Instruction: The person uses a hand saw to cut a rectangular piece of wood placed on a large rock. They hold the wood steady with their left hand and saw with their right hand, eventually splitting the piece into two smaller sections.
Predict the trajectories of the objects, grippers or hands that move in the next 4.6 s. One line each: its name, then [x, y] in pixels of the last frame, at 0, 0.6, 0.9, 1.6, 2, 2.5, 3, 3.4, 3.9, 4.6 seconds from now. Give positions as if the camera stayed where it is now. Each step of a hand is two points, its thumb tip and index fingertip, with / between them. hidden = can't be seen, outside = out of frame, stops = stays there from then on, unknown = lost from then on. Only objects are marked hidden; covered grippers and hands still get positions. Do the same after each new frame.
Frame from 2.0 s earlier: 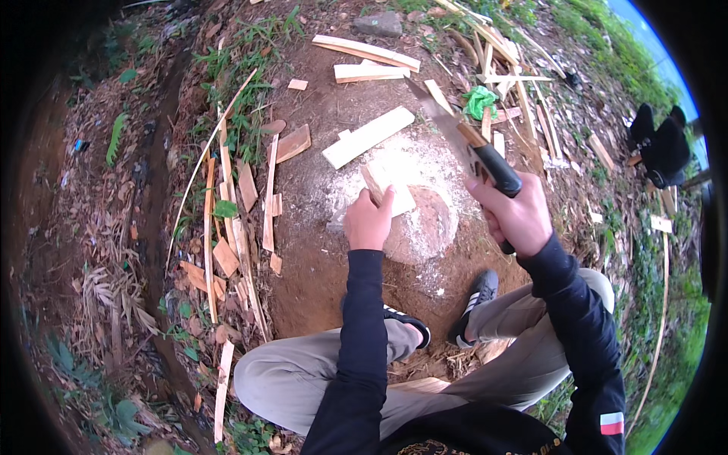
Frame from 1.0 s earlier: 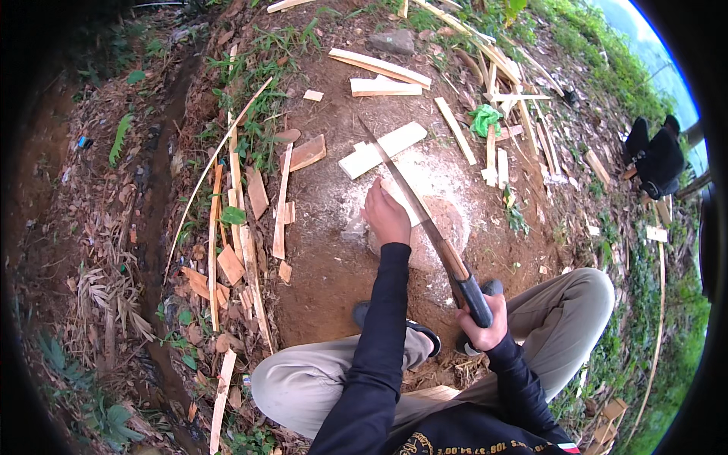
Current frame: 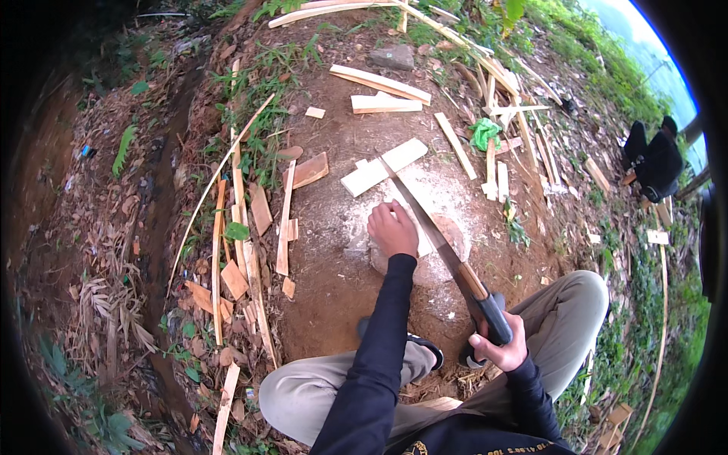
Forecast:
hand saw with black and orange handle: [444, 250] [446, 257] [439, 245] [435, 234] [427, 220] [446, 215] [452, 255] [461, 270] [448, 234] [468, 264]
small rectangular piece of wood: [415, 231] [415, 231] [415, 227] [413, 229] [414, 226] [431, 232] [423, 230] [424, 237] [424, 230] [426, 225]
left hand: [396, 203]/[394, 210] [394, 203]/[391, 211] [399, 202]/[396, 209] [397, 205]/[394, 212] [399, 203]/[398, 208] [421, 206]/[417, 204] [409, 207]/[408, 208] [407, 211]/[407, 214] [408, 208]/[409, 211] [409, 200]/[408, 204]
right hand: [472, 334]/[485, 335] [469, 345]/[484, 353] [462, 321]/[474, 330] [461, 307]/[472, 315] [454, 291]/[464, 295] [467, 283]/[478, 285] [473, 335]/[484, 339] [481, 354]/[494, 358] [464, 302]/[477, 313] [491, 347]/[500, 351]

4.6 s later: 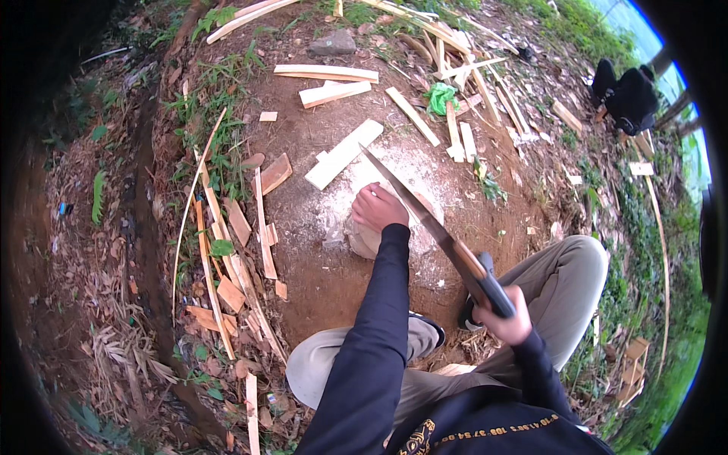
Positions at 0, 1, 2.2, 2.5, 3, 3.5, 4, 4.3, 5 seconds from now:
hand saw with black and orange handle: [441, 237] [445, 246] [456, 210] [431, 195] [451, 203] [430, 198] [437, 211] [430, 208] [441, 212]
left hand: [375, 185]/[375, 188] [377, 185]/[378, 188] [382, 185]/[381, 189] [384, 185]/[382, 189] [379, 185]/[376, 190] [391, 182]/[388, 185] [382, 186]/[381, 192] stops
right hand: [479, 313]/[489, 315] [484, 336]/[498, 336] [527, 272]/[546, 263] [482, 255]/[497, 245] [519, 256]/[532, 243] [469, 251]/[484, 251] [493, 288]/[508, 280] [474, 273]/[487, 260] [490, 281]/[500, 273]

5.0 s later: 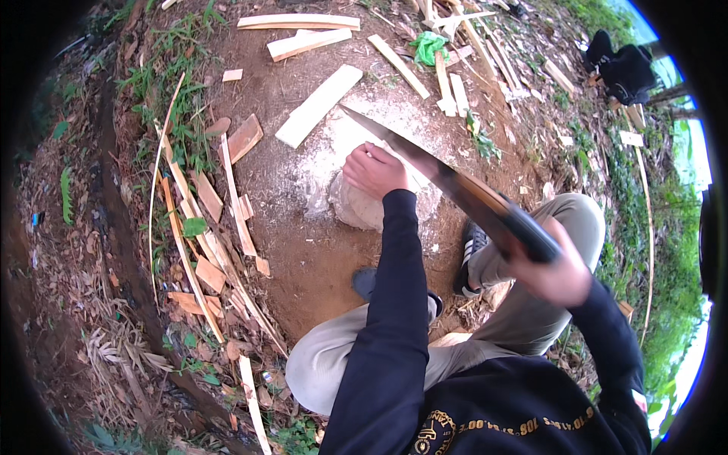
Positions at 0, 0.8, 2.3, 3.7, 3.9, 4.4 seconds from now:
hand saw with black and orange handle: [455, 185] [500, 200] [454, 207] [487, 193] [464, 204] [442, 194]
small rectangular piece of wood: [398, 166] [392, 167] [402, 178] [393, 164] [396, 170] [381, 157]
left hand: [371, 144]/[368, 150] [367, 147]/[363, 153] [392, 166]/[377, 164] [400, 173]/[388, 166] [393, 169]/[381, 160] [362, 139]/[357, 137]
right hand: [512, 272]/[522, 263] [587, 283]/[589, 267] [497, 302]/[510, 303] [517, 301]/[521, 287] [510, 304]/[511, 285] [491, 272]/[504, 276]

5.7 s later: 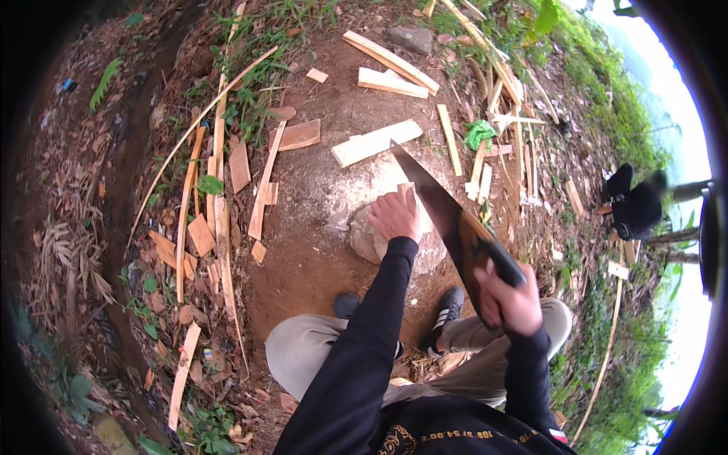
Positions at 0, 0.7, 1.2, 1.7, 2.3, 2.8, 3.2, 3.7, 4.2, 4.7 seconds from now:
hand saw with black and orange handle: [457, 230] [461, 235] [443, 209] [451, 219] [450, 234] [455, 233] [450, 218] [436, 216] [424, 235] [412, 212]
small rectangular piece of wood: [412, 209] [421, 207] [414, 208] [418, 214] [412, 216] [417, 215] [431, 226] [407, 224] [395, 223] [393, 225]
left hand: [411, 191]/[399, 198] [411, 192]/[409, 180] [401, 192]/[398, 183] [406, 192]/[401, 188] [401, 192]/[396, 190] [405, 193]/[400, 189] [424, 206]/[420, 201] [400, 203]/[395, 199] [383, 204]/[381, 201] [382, 201]/[379, 201]
right hand: [480, 277]/[490, 290] [480, 284]/[489, 294] [464, 267]/[477, 280] [472, 271]/[481, 280] [475, 299]/[482, 300] [480, 300]/[490, 303] [469, 286]/[477, 290] [447, 281]/[453, 285] [432, 306]/[442, 305] [422, 275]/[433, 274]

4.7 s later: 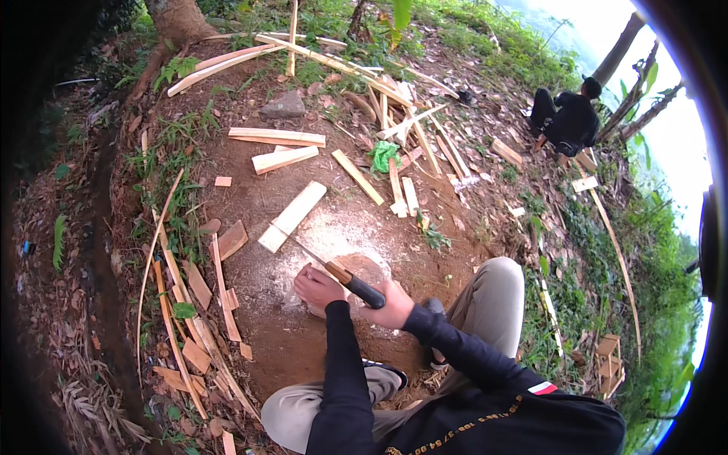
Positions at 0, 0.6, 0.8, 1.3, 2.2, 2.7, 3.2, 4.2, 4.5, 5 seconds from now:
hand saw with black and orange handle: [328, 267] [337, 255] [339, 265] [362, 272] [356, 277] [345, 271] [356, 284] [337, 274] [332, 263] [346, 285]
small rectangular piece of wood: [331, 281] [346, 276] [345, 279] [351, 278] [345, 276] [335, 269] [335, 276] [331, 274] [336, 275] [329, 278]
left hand: [310, 267]/[310, 268] [328, 263]/[326, 264] [330, 265]/[326, 262] [339, 275]/[326, 265] [359, 294]/[319, 264] [316, 262]/[309, 262] [318, 263]/[311, 263] [314, 262]/[313, 266] stops
right hand: [362, 314]/[374, 308] [372, 304]/[381, 302] [387, 311]/[396, 310] [407, 328]/[416, 327] [403, 323]/[411, 321] [391, 320]/[402, 319] [402, 333]/[414, 331] [386, 322]/[397, 317] [372, 313]/[386, 310] [379, 330]/[389, 326]

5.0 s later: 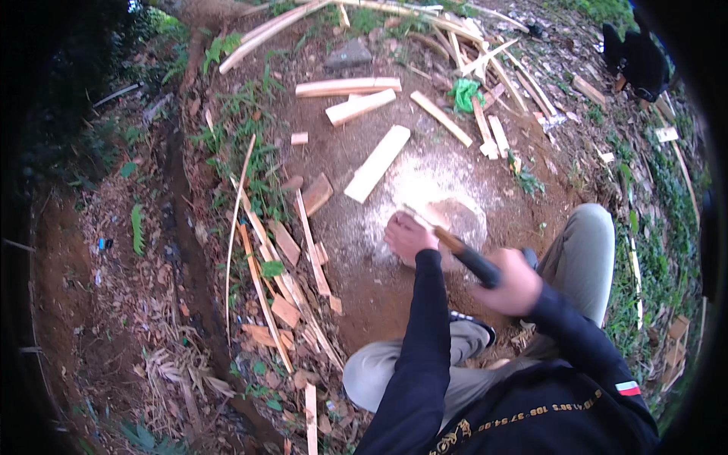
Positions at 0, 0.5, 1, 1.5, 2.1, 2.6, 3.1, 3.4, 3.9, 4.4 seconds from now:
hand saw with black and orange handle: [441, 235] [472, 253] [431, 224] [415, 213] [467, 246] [429, 213] [419, 214] [442, 226] [424, 213] [460, 245]
right hand: [476, 286]/[486, 282] [512, 312]/[522, 309] [468, 273]/[479, 267] [460, 262]/[474, 256] [512, 301]/[517, 295] [474, 267]/[488, 263] [460, 259]/[476, 255] [488, 283]/[499, 281] [464, 268]/[479, 266] [500, 298]/[504, 294]

